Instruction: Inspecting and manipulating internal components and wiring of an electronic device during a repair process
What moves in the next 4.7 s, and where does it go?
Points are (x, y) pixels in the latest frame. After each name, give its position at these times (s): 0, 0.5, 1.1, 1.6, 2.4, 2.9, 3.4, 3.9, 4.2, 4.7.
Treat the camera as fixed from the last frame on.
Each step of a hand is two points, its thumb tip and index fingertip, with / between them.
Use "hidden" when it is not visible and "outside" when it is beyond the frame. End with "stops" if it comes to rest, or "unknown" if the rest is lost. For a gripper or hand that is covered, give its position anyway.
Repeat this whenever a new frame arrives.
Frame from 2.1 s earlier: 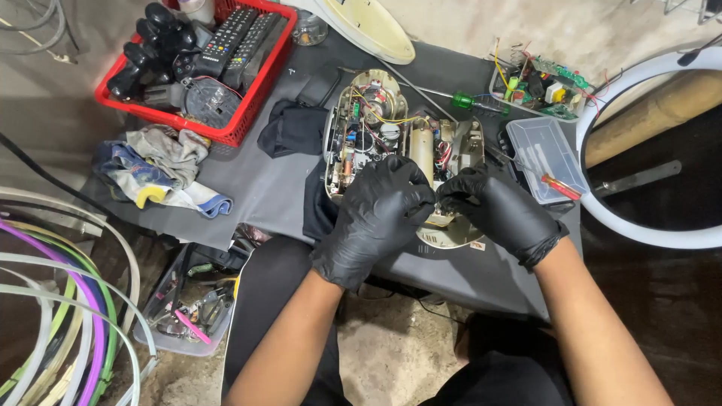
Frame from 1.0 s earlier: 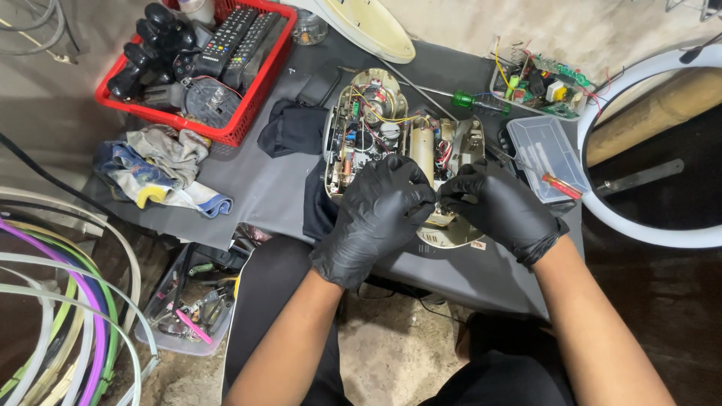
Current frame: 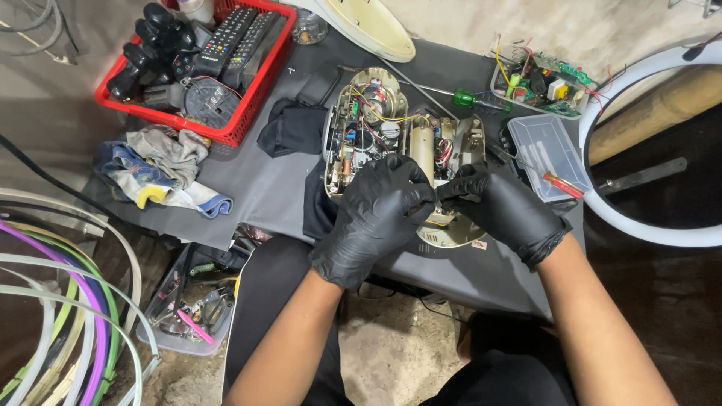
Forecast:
black and white pen-style screwdriver: hidden hidden hidden hidden hidden hidden (516, 232) (505, 216) (511, 199) (518, 201)
left hand: (427, 204)/(420, 204) (428, 207)/(420, 206) (429, 207)/(421, 207) (428, 207)/(419, 207) (427, 207)/(420, 205) (427, 206)/(419, 206) (429, 204)/(424, 206) (441, 231)/(435, 192) (443, 235)/(442, 188) (451, 194)/(453, 153)
right hand: (443, 206)/(437, 198) (432, 195)/(431, 184) (446, 208)/(437, 197) (438, 201)/(432, 190) (446, 198)/(442, 190) (445, 205)/(440, 198) (493, 174)/(494, 165) (501, 216)/(504, 205) (508, 211)/(512, 194) (504, 204)/(503, 171)

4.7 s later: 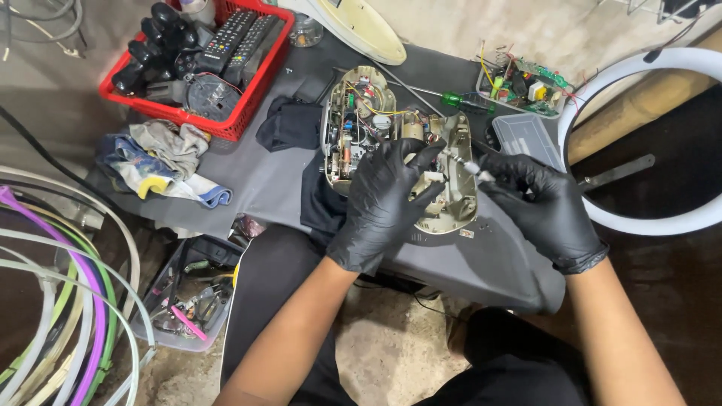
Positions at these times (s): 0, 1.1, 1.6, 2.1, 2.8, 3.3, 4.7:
black and white pen-style screwdriver: (496, 184) (522, 169) (501, 175) (498, 177) (492, 177) stops
left hand: (438, 182)/(439, 143) (418, 178)/(424, 159) (436, 201)/(431, 177) (434, 211)/(424, 171) (425, 177)/(423, 176) (420, 193)/(417, 177) (427, 205)/(435, 177)
right hand: (485, 189)/(484, 159) (528, 158)/(540, 150) (506, 167)/(511, 157) (500, 170)/(504, 160) (488, 176)/(504, 161) (488, 181)/(497, 162) (485, 173)/(497, 154)

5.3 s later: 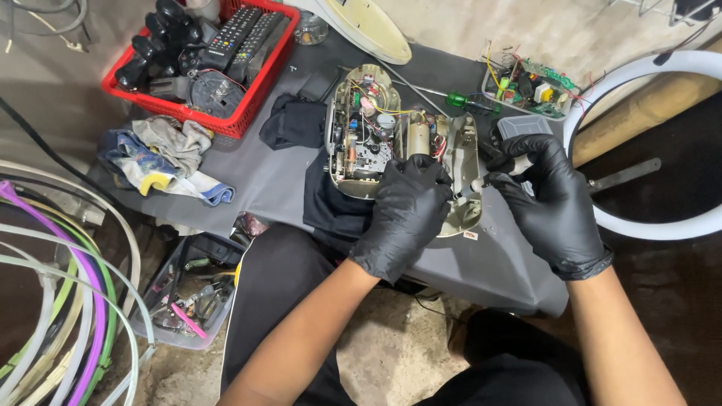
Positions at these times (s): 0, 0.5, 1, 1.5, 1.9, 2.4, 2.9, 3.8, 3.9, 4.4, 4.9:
black and white pen-style screwdriver: (499, 175) (499, 180) (497, 186) (488, 183) (485, 178) (484, 183) (484, 181) (478, 177) (477, 177) (477, 181) (472, 183)
left hand: (425, 172)/(386, 171) (432, 203)/(433, 204) (428, 195)/(422, 172) (447, 203)/(447, 195) (465, 199)/(465, 192) (463, 202)/(464, 190) (467, 201)/(464, 194) (466, 197)/(462, 193) (464, 200)/(462, 198) (460, 199)/(454, 194) (464, 205)/(463, 187)
right hand: (493, 171)/(505, 157) (493, 181)/(501, 167) (490, 196)/(492, 190) (474, 188)/(489, 174) (470, 167)/(481, 158) (461, 176)/(473, 159) (469, 181)/(472, 161) (455, 179)/(460, 163) (459, 181)/(460, 160) (457, 180)/(464, 157) (467, 184)/(461, 165)

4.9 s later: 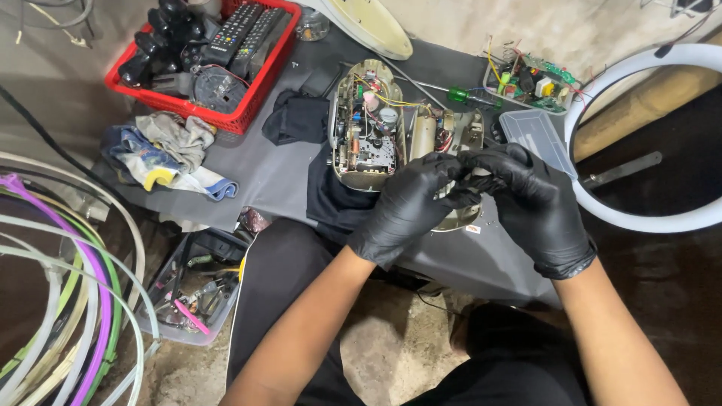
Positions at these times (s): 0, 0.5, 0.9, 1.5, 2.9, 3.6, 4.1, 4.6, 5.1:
left hand: (468, 197)/(467, 180) (470, 187)/(471, 182) (459, 191)/(468, 184) (466, 194)/(462, 194) (411, 193)/(410, 163) (406, 179)/(414, 167) (400, 192)/(408, 186) (406, 195)/(414, 171) (408, 193)/(410, 164)
right hand: (471, 176)/(465, 157) (465, 168)/(469, 149) (490, 171)/(475, 161) (462, 178)/(470, 170) (473, 190)/(472, 190) (499, 186)/(496, 197) (508, 187)/(494, 187) (487, 187)/(478, 202) (496, 197)/(487, 200)

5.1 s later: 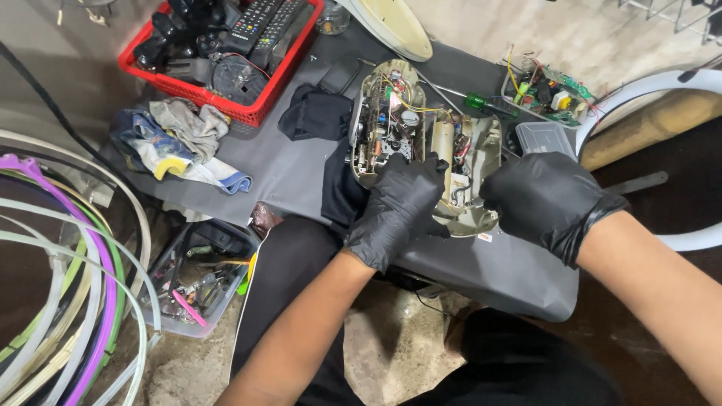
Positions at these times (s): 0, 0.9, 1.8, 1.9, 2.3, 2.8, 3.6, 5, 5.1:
black and white pen-style screwdriver: hidden hidden (516, 180) (532, 177) (529, 181) (530, 181) (513, 175) (498, 180) (494, 180)
left hand: (426, 196)/(431, 167) (430, 204)/(431, 170) (426, 209)/(434, 178) (438, 227)/(436, 175) (461, 188)/(428, 168) (444, 197)/(448, 174) (446, 195)/(449, 173) stops
right hand: (519, 206)/(508, 208) (520, 203)/(505, 212) (500, 190)/(502, 192) (505, 187)/(505, 177) (527, 188)/(540, 172) (552, 167)/(557, 167) (520, 164)/(533, 164) (490, 183)/(505, 147) (483, 182)/(501, 152)

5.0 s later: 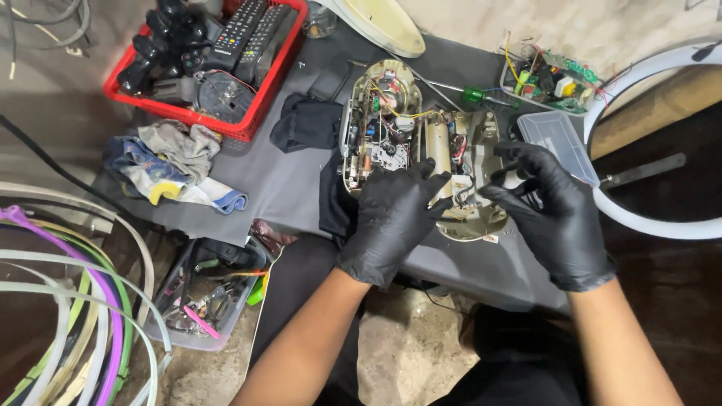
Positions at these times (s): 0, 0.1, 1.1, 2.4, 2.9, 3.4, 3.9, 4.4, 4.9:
left hand: (446, 198)/(447, 178) (446, 200)/(449, 179) (445, 201)/(444, 187) (456, 201)/(446, 185) (447, 203)/(449, 184) (458, 196)/(445, 177) (450, 199)/(445, 182) (464, 196)/(446, 171) (455, 203)/(450, 185)
right hand: (487, 190)/(502, 151) (481, 189)/(497, 156) (492, 186)/(509, 146) (492, 175)/(496, 134) (512, 176)/(508, 137) (498, 174)/(495, 150) (495, 180)/(494, 148) (500, 177)/(501, 139) (506, 175)/(503, 143)

